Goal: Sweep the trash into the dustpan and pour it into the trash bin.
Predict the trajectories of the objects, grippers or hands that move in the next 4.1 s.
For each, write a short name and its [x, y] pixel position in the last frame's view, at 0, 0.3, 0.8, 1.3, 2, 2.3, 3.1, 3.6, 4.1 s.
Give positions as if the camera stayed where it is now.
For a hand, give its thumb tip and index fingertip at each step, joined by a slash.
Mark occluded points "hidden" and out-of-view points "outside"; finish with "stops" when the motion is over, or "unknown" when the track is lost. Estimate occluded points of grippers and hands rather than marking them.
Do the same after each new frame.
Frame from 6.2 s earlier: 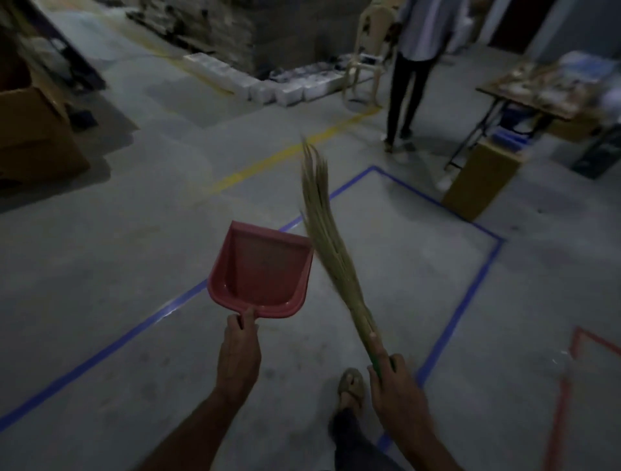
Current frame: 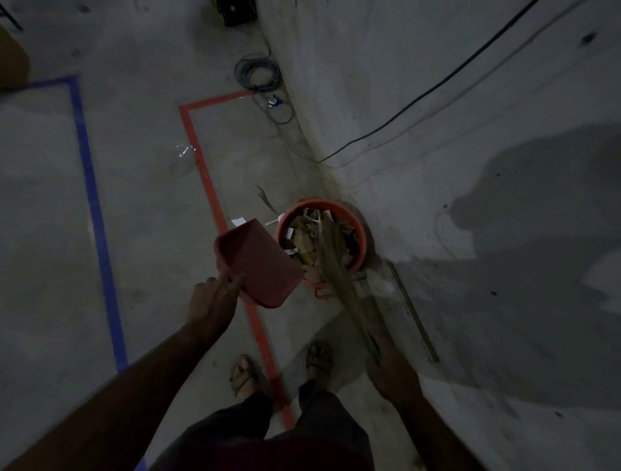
red plastic dustpan: [258, 262] [246, 264] [106, 284] [26, 262] [83, 151] [110, 145] [150, 165] [144, 183] [175, 190]
grass broom with green handle: [342, 282] [324, 277] [241, 274] [178, 246] [162, 151] [163, 140] [206, 193] [178, 168] [219, 226]
clear plastic wrapper: [184, 155] [184, 155] [184, 155] [184, 155] [184, 155] [184, 155] [184, 155] [194, 163] [233, 210]
left hand: [225, 302]/[237, 282] [202, 309]/[217, 287] [70, 351]/[79, 327] [3, 344]/[8, 315] [51, 199]/[60, 180] [94, 177]/[97, 168] [122, 183]/[130, 175] [112, 196]/[122, 191] [142, 201]/[153, 195]
right hand: [366, 352]/[373, 326] [350, 365]/[352, 335] [273, 346]/[279, 315] [218, 295]/[217, 268] [180, 197]/[184, 173] [179, 173]/[180, 157] [193, 226]/[206, 226] [178, 210]/[184, 202] [192, 270]/[204, 260]

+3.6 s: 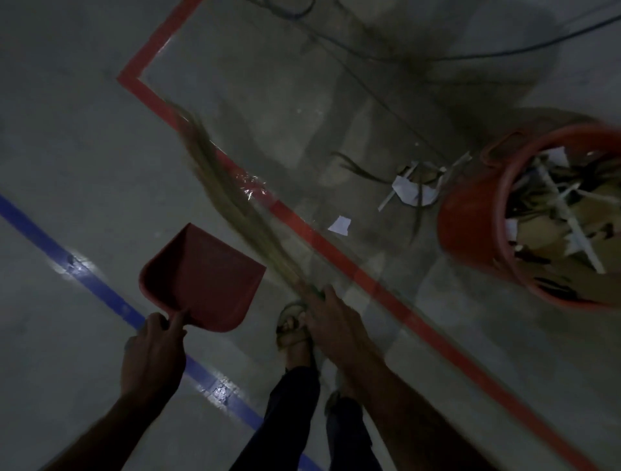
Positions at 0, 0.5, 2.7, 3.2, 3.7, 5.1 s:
red plastic dustpan: [202, 279] [265, 262] [295, 317] [287, 315] [341, 300] [436, 369]
grass broom with green handle: [248, 221] [382, 283] [439, 300] [472, 310] [402, 325] [536, 440]
large crumpled white paper: [413, 190] [413, 190] [413, 190] [413, 190] [364, 337] [389, 360]
small white paper scrap: [340, 225] [340, 225] [340, 225] [340, 225] hidden [381, 285]
clear plastic wrapper: [254, 187] [385, 241] [337, 282] [337, 282] [351, 289] [386, 277]
loose tuft of broom straw: [357, 169] [357, 169] [357, 169] [357, 169] hidden [329, 208]
left hand: [176, 343]/[182, 321] [232, 320]/[240, 298] [260, 364]/[269, 349] [261, 354]/[271, 340] [312, 325]/[321, 315] [402, 443]/[411, 420]
right hand: [309, 305]/[303, 280] [411, 399]/[416, 369] [502, 416]/[499, 388] [508, 395]/[510, 360] [468, 402]/[455, 374] outside

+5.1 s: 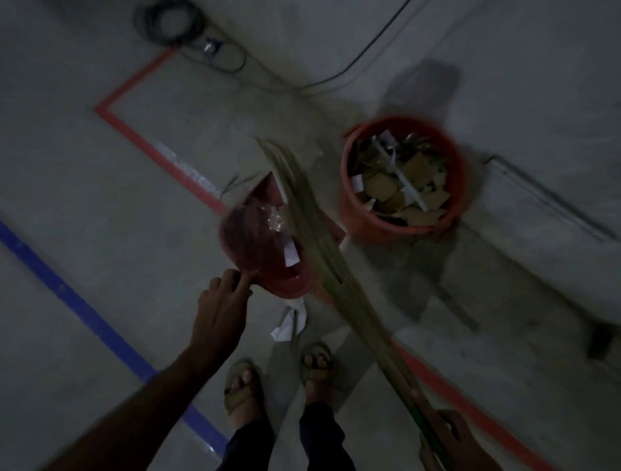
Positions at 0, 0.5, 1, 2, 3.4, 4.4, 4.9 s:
red plastic dustpan: [269, 238] [398, 176] [433, 139] [222, 235] [223, 357] [262, 342] [272, 317]
grass broom with green handle: [338, 282] [474, 259] [499, 234] [308, 234] [346, 310] [327, 267] [328, 261]
large crumpled white paper: [290, 320] [290, 320] [290, 320] [290, 320] [294, 279] [289, 267] [286, 270]
small white paper scrap: [291, 253] [372, 203] [278, 241] [278, 241] [278, 241] [278, 241] [268, 247]
clear plastic wrapper: [272, 219] [385, 175] [410, 156] [397, 178] stops
loose tuft of broom straw: [238, 182] [231, 234] stops
left hand: [246, 298]/[252, 277] [376, 211]/[380, 210] [414, 164]/[408, 167] [199, 300]/[203, 279] [244, 421]/[234, 404] [265, 392]/[262, 377] [270, 357]/[265, 343]
right hand: [415, 444]/[411, 380] [483, 414]/[485, 365] [491, 358]/[515, 309] [349, 322]/[345, 287] [424, 314]/[406, 308] [384, 293]/[367, 276] [396, 290]/[382, 275]

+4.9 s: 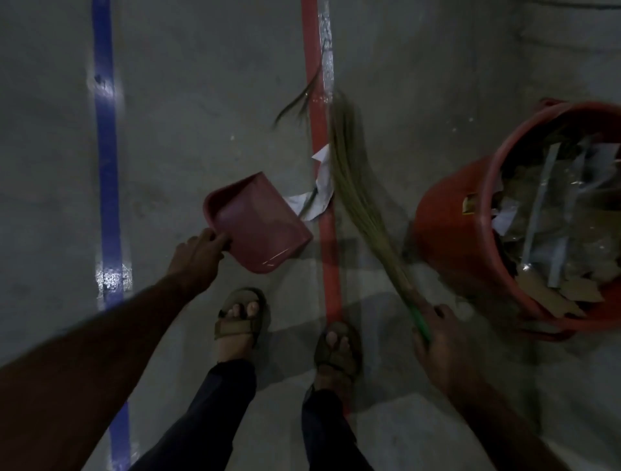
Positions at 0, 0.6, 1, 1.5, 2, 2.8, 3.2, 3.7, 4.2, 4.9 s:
red plastic dustpan: [256, 223] [227, 242] [256, 221] [235, 208] [218, 215] [244, 193] [282, 147] outside outside outside
grass broom with green handle: [371, 225] [363, 223] [313, 265] [330, 225] [324, 103] [291, 225] [363, 221] outside outside outside
large crumpled white paper: [315, 197] [312, 191] [262, 230] [260, 202] [247, 208] [257, 223] [285, 205] [530, 228] [593, 275] [593, 275]
small white paper scrap: [321, 154] hidden hidden hidden [297, 168] stops
left hand: [217, 257]/[226, 241] [178, 280]/[191, 268] [230, 259]/[235, 243] [215, 262]/[216, 248] [187, 264]/[191, 250] [223, 244]/[225, 233] [234, 245]/[246, 220] [592, 291]/outside outside outside
right hand: [415, 334]/[414, 301] [410, 317]/[401, 277] [393, 375]/[381, 330] [391, 357]/[388, 314] [371, 180]/[358, 142] [361, 356]/[352, 307] outside/[472, 430] outside outside outside

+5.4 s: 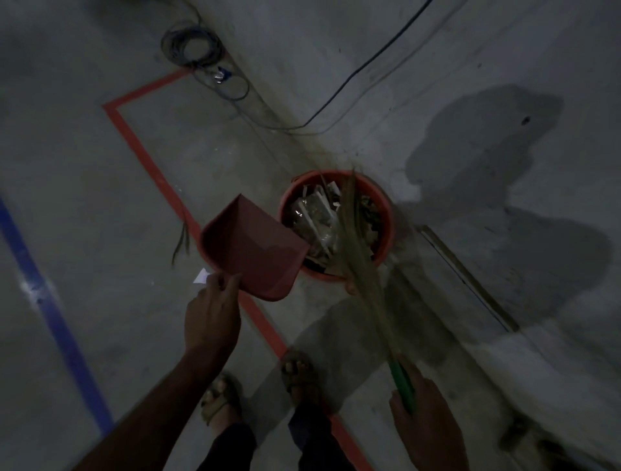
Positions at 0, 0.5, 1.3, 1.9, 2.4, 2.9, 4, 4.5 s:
red plastic dustpan: [252, 248] [205, 277] [167, 350] [180, 318] [154, 312] [153, 286] [168, 298] [295, 264]
grass broom with green handle: [369, 286] [290, 270] [168, 243] [207, 306] [182, 230] [185, 289] [219, 293] [385, 280]
small white paper scrap: [202, 277] [202, 277] [202, 277] [193, 329] [164, 328] [164, 299] [199, 314] [311, 283]
loose tuft of broom straw: [181, 242] [181, 242] [181, 242] [181, 242] [181, 242] hidden [127, 268] [258, 215]
left hand: [225, 310]/[235, 283] [193, 343]/[193, 325] [163, 391]/[161, 377] [180, 350]/[178, 343] [148, 348]/[146, 340] [146, 320]/[146, 309] [187, 358]/[184, 341] [306, 318]/[304, 290]
right hand: [390, 395]/[400, 355] [343, 415]/[334, 366] [216, 261]/[216, 258] [269, 332]/[262, 318] [225, 253]/[212, 239] [247, 311]/[229, 303] [337, 398]/[299, 347] [476, 400]/[494, 367]

